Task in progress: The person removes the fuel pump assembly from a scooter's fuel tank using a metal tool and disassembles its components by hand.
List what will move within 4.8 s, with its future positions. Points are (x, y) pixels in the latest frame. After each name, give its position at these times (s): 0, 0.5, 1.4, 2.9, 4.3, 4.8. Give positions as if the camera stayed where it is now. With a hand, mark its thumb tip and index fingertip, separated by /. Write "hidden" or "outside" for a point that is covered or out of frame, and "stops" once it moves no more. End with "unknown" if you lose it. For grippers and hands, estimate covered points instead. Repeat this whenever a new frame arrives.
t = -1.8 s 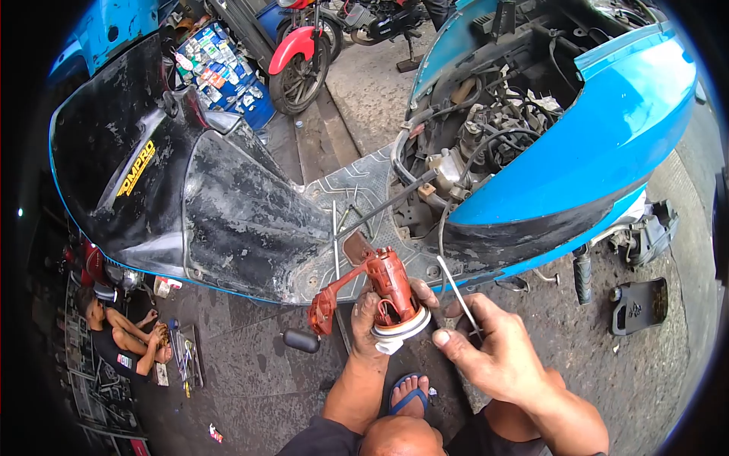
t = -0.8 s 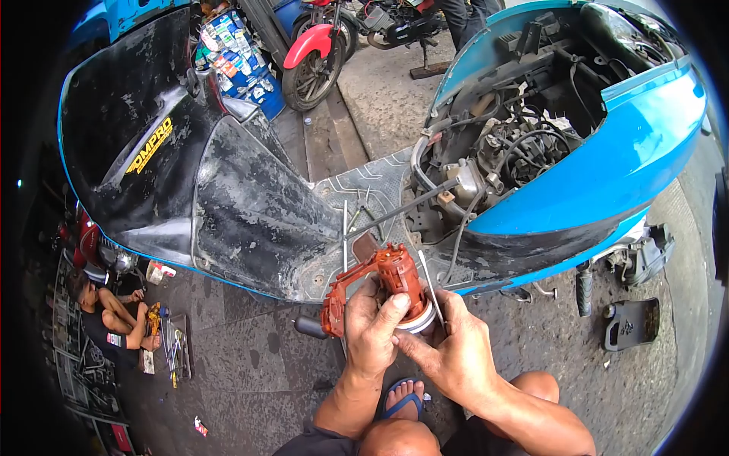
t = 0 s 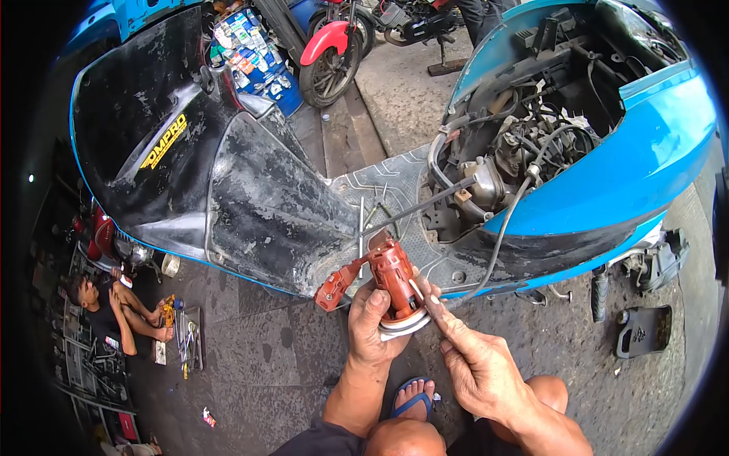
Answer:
red fuel pump assembly: (395, 285) (405, 289) (409, 288) (408, 285) (398, 267) (396, 263)
thin metal screwdriver: (424, 299) (433, 300) (440, 298) (438, 294) (487, 272) (475, 315)
gray fuel hose with metal bracket: (503, 228) (503, 228) (503, 228) (503, 228) (542, 232) (534, 252)
left hand: (374, 297)/(407, 265) (384, 297)/(416, 267) (391, 301)/(411, 263) (392, 301)/(411, 258) (382, 276)/(404, 240) (377, 280)/(407, 236)
right hand: (449, 352)/(435, 297) (458, 350)/(439, 295) (473, 346)/(446, 301) (485, 341)/(457, 288) (448, 295)/(446, 285) (432, 332)/(430, 314)

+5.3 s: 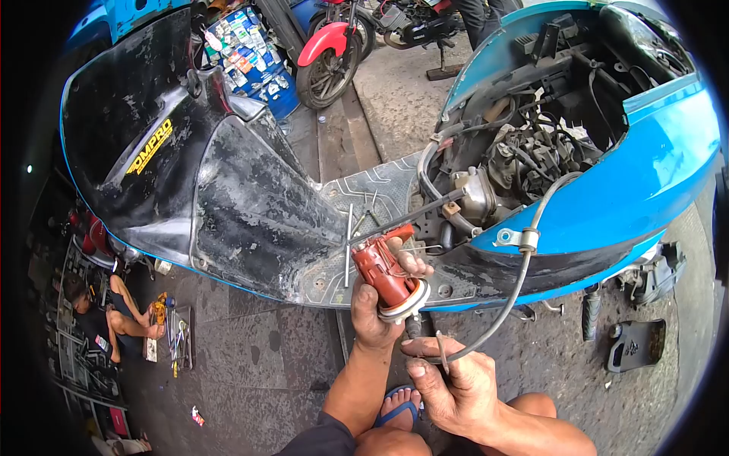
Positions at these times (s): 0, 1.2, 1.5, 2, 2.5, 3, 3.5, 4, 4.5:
thin metal screwdriver: (442, 353) (402, 284) (401, 286) (399, 284) (410, 284) (405, 285) (412, 287) (420, 290) (458, 314)
gray fuel hose with metal bracket: (518, 285) (511, 285) (511, 286) (509, 284) (511, 290) (512, 290) (511, 288) (504, 292) (490, 288)
left hand: (365, 292)/(395, 238) (349, 287)/(389, 243) (351, 287)/(391, 247) (355, 288)/(390, 248) (356, 292)/(393, 252) (361, 288)/(391, 248) (372, 292)/(397, 251) (374, 296)/(399, 255) (357, 291)/(394, 249)
right hand: (408, 362)/(408, 347) (444, 336)/(417, 278) (441, 337)/(410, 280) (436, 339)/(407, 281) (454, 326)/(419, 272) (447, 331)/(413, 272) (459, 326)/(421, 280) (470, 329)/(428, 285) (478, 343)/(463, 315)

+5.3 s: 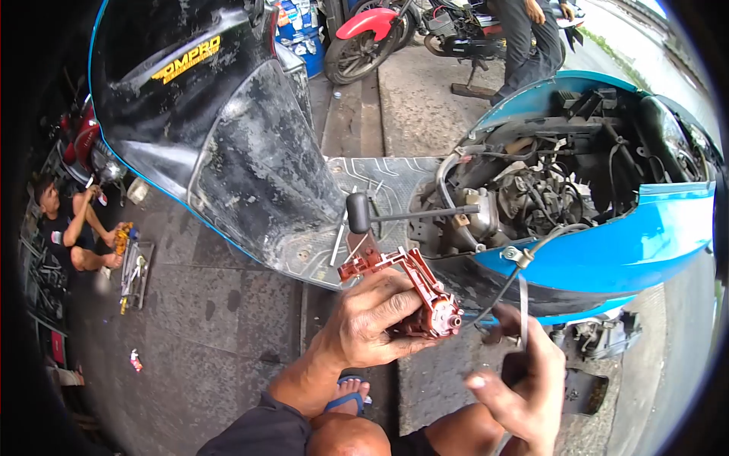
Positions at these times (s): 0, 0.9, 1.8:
red fuel pump assembly: (419, 299) (459, 314) (464, 330)
thin metal screwdriver: (524, 310) (497, 292) (521, 294)
gray fuel hose with metal bracket: (506, 287) (508, 251) (504, 254)
left hand: (434, 341)/(435, 290) (456, 352)/(448, 323) (455, 366)/(453, 284)
right hand: (462, 378)/(494, 319) (470, 321)/(477, 325) (499, 323)/(492, 314)

